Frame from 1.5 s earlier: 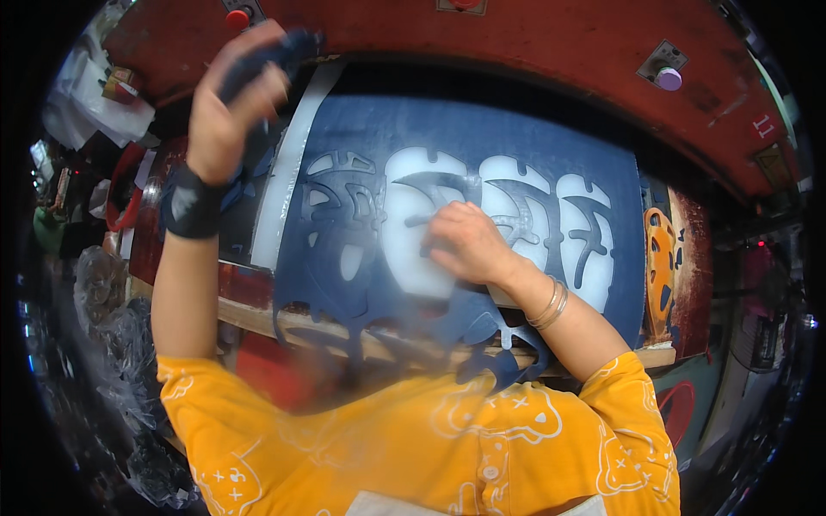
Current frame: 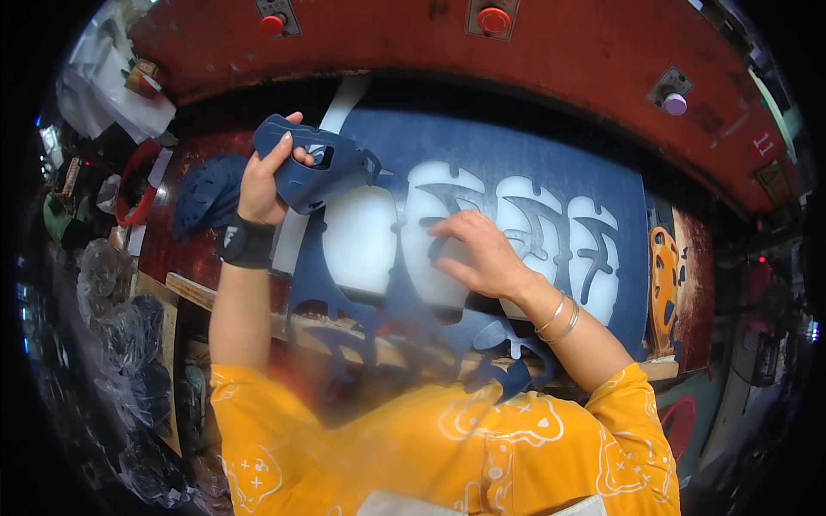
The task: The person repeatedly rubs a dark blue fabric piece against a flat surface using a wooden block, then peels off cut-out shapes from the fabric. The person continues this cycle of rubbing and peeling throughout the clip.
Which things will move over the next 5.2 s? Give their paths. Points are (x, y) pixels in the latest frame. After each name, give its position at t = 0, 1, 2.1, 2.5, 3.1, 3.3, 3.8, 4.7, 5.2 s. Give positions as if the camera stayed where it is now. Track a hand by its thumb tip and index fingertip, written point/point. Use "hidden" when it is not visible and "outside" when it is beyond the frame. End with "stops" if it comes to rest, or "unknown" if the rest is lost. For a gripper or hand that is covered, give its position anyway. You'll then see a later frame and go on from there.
bunch of blue fabric cut-outs: (314, 163) (344, 166) (380, 155) (381, 157) (376, 130) (387, 125) (380, 181) (387, 170) (325, 217)
left hand: (293, 136)/(307, 119) (363, 157)/(355, 131) (380, 199)/(372, 160) (387, 210)/(382, 192) (371, 176)/(352, 141) (385, 175)/(376, 144) (391, 206)/(385, 197) (406, 179)/(394, 159) (337, 211)/(350, 175)
right hand: (440, 257)/(436, 237) (369, 211)/(393, 183) (390, 145)/(402, 130) (397, 145)/(404, 120) (405, 113)/(405, 110) (418, 114)/(415, 114) (434, 126)/(443, 109) (422, 210)/(432, 173) (468, 208)/(475, 202)

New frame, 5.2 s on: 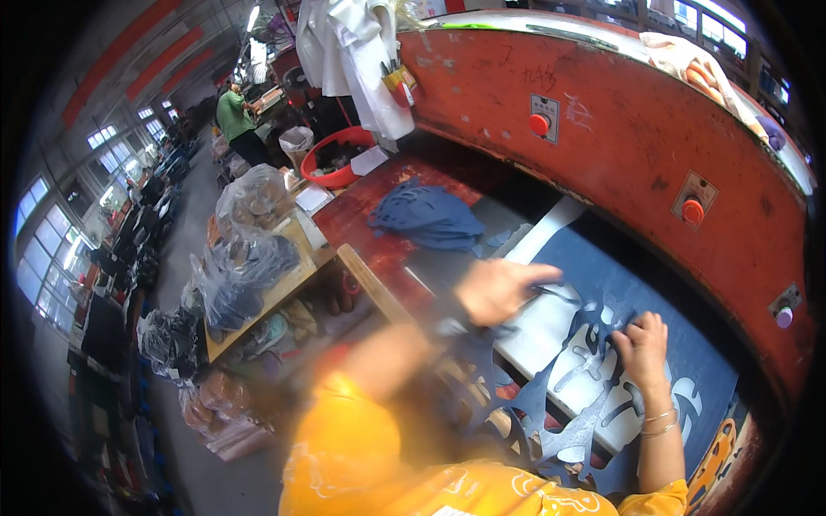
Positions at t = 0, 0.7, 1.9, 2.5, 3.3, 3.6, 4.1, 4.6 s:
orange metal cutting die: (712, 464) (712, 464) (712, 464) (712, 464) (696, 507) (692, 509) hidden (670, 419)
large dark blue fabric sheet: (613, 335) (609, 364) (609, 364) (609, 364) (609, 364) (609, 364) (616, 364) (600, 358)
bunch of blue fabric cut-outs: (523, 297) (552, 302) (395, 235) hidden hidden hidden (393, 245) (393, 245)
left hand: (533, 297)/(555, 278) (571, 332)/(581, 310) (430, 249)/(439, 207) (541, 326)/(562, 294) unknown
right hand: (610, 343)/(617, 341) (632, 292)/(652, 258) (685, 405)/(696, 388) (663, 493)/(691, 468) unknown

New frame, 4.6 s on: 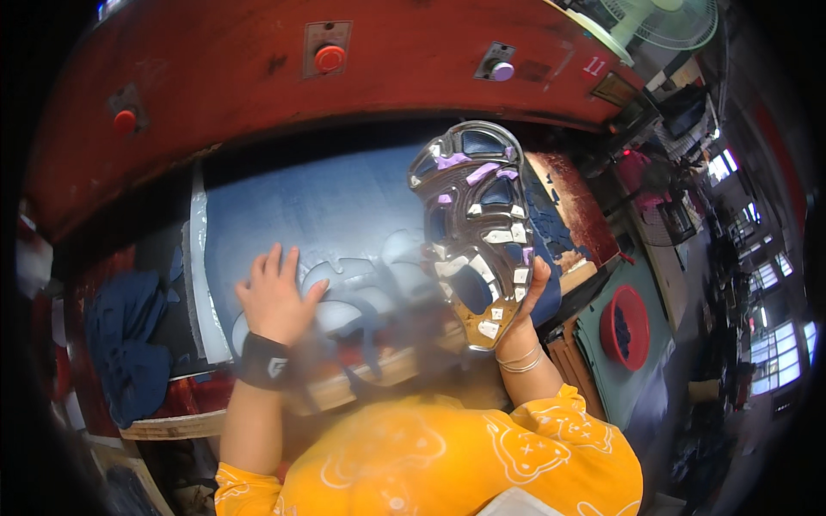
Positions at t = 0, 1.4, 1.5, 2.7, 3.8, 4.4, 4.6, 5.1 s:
orange metal cutting die: (475, 230) (398, 230) (390, 220) (349, 216) (283, 250) stops
large dark blue fabric sheet: (355, 245) (334, 256) (338, 257) (321, 257) (332, 249) (340, 234) (342, 230) (348, 219)
sliding cutting board with wooden edge: (342, 271) (342, 271) (342, 271) (342, 271) (333, 288) (323, 265) (316, 246) (313, 220)
left hand: (320, 284)/(291, 251) (290, 325)/(284, 291) (284, 304)/(270, 264) (286, 338)/(262, 296) (282, 381)/(277, 374) (288, 297)/(284, 298) (284, 270)/(280, 273) (277, 250)/(273, 258)
right hand: (544, 253)/(464, 225) (406, 242)/(378, 207) (388, 236)/(371, 199) (324, 259)/(314, 209) (399, 278)/(388, 268) (487, 77)/(521, 66) (489, 92)/(523, 78) (405, 252)/(403, 212)

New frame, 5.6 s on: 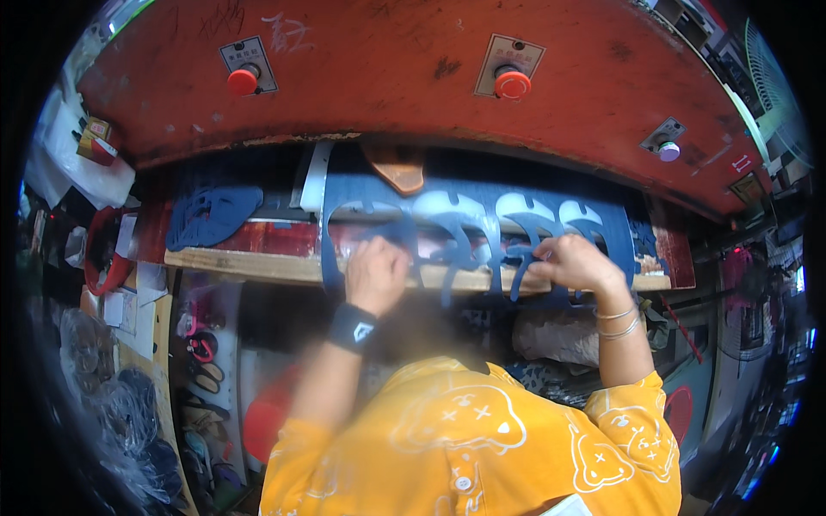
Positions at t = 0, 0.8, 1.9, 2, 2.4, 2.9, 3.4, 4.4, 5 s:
orange metal cutting die: (396, 168) (393, 238) (463, 255) (463, 255) (463, 255) (463, 255) (463, 255) (486, 247) (471, 243)
large dark blue fabric sheet: (471, 213) (480, 294) (531, 312) (531, 314) (531, 311) (519, 313) (519, 317) (467, 304) (467, 304)
sliding cutting board with wooden edge: (439, 217) (455, 282) stops
left hand: (405, 256)/(397, 262) (383, 314)/(352, 256) (271, 267)/(271, 233) (270, 266)/(270, 231) (279, 270)/(274, 233) (297, 286)/(287, 244) (297, 292)/(287, 247) (412, 329)/(407, 285) (410, 333)/(404, 287)
right hand: (529, 273)/(538, 253) (388, 311)/(401, 236) (630, 309)/(625, 309) (625, 313)/(621, 313) (626, 310)/(623, 313) (630, 309)/(630, 311) (628, 319)/(631, 318) (475, 318)/(488, 252) (456, 322)/(463, 269)

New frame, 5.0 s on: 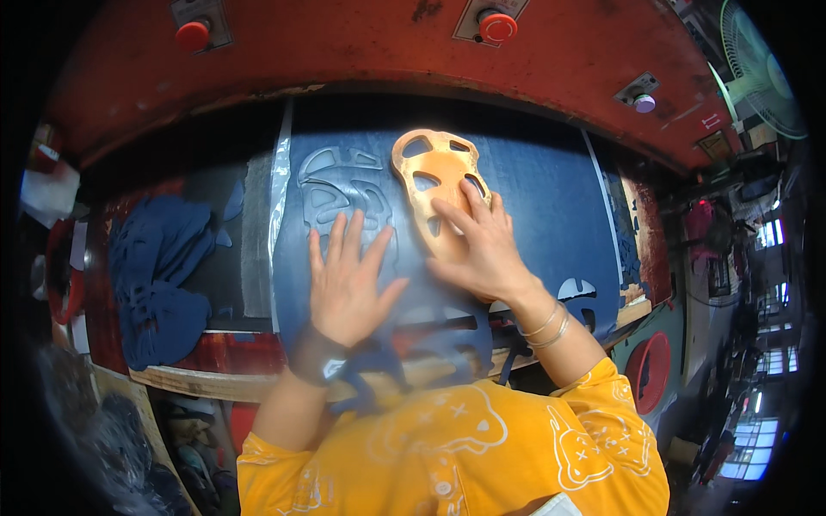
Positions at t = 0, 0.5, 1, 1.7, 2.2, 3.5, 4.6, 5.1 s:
orange metal cutting die: (443, 200) (429, 212) (429, 212) (429, 212) (429, 212) (519, 199) (509, 206) (517, 238)
large dark blue fabric sheet: (445, 245) (462, 269) (465, 305) (470, 323) (463, 303) (476, 238) (476, 238) (483, 290)
sliding cutting board with wooden edge: (413, 252) (439, 284) (448, 312) (444, 330) (431, 313) (451, 259) (451, 259) (466, 295)
left hand: (397, 281)/(385, 229) (413, 384)/(406, 380) (429, 354)/(413, 352) (430, 345)/(413, 346) (437, 352)/(422, 355) (452, 289)/(463, 256) (459, 286)/(459, 258) (461, 369)/(454, 359)
right hand: (443, 264)/(442, 208) (513, 266)/(527, 233) (675, 198)/(709, 203) (526, 347)/(545, 314) (543, 349)/(551, 310) (546, 227)/(533, 180) (509, 259)/(512, 215) (586, 229)/(607, 204)

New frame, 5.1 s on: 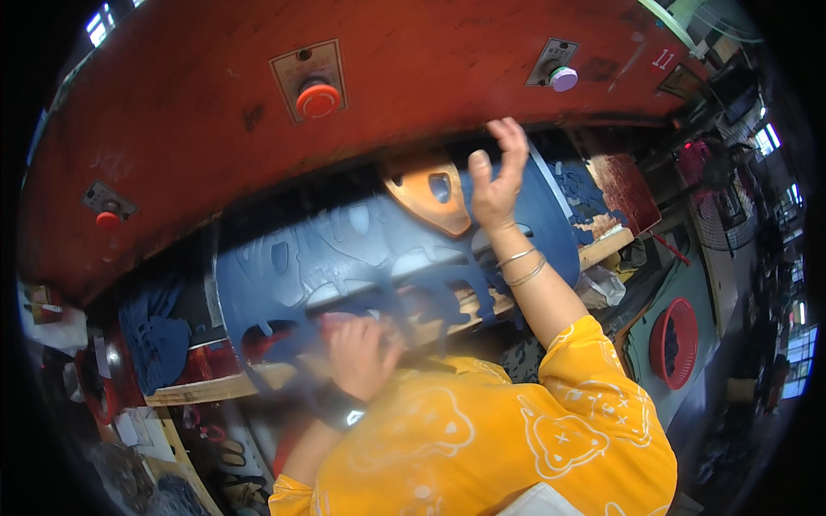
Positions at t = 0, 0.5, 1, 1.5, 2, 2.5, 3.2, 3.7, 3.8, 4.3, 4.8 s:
orange metal cutting die: (429, 188) (429, 188) (429, 188) (429, 188) (406, 171) (445, 169) (479, 173) (473, 170) (472, 182) stops
large dark blue fabric sheet: (394, 252) (409, 289) (413, 287) (413, 270) (396, 201) (396, 201) (396, 201) (408, 225) (407, 232) (423, 278) (435, 281)
sliding cutting board with wooden edge: (387, 264) (401, 298) (407, 297) (405, 282) (390, 223) (390, 223) (390, 223) (405, 245) (406, 252) (421, 291) (434, 295)
left hand: (398, 340)/(386, 329) (390, 332)/(377, 328) (387, 327)/(371, 329) (391, 331)/(378, 336) (411, 199)/(367, 165) (434, 227)/(401, 182) (440, 236)/(431, 197) (371, 321)/(367, 333) (393, 336)/(384, 331) (388, 324)/(378, 324) (388, 326)/(376, 325)
right hand: (471, 156)/(490, 124) (569, 175)/(617, 148) (494, 303)/(493, 277) (506, 313)/(496, 282) (402, 223)/(403, 168) (450, 171)/(443, 141) (485, 200)/(476, 160) (492, 190)/(497, 168) (503, 181)/(513, 153) (571, 167)/(613, 138) (561, 259)/(562, 248)

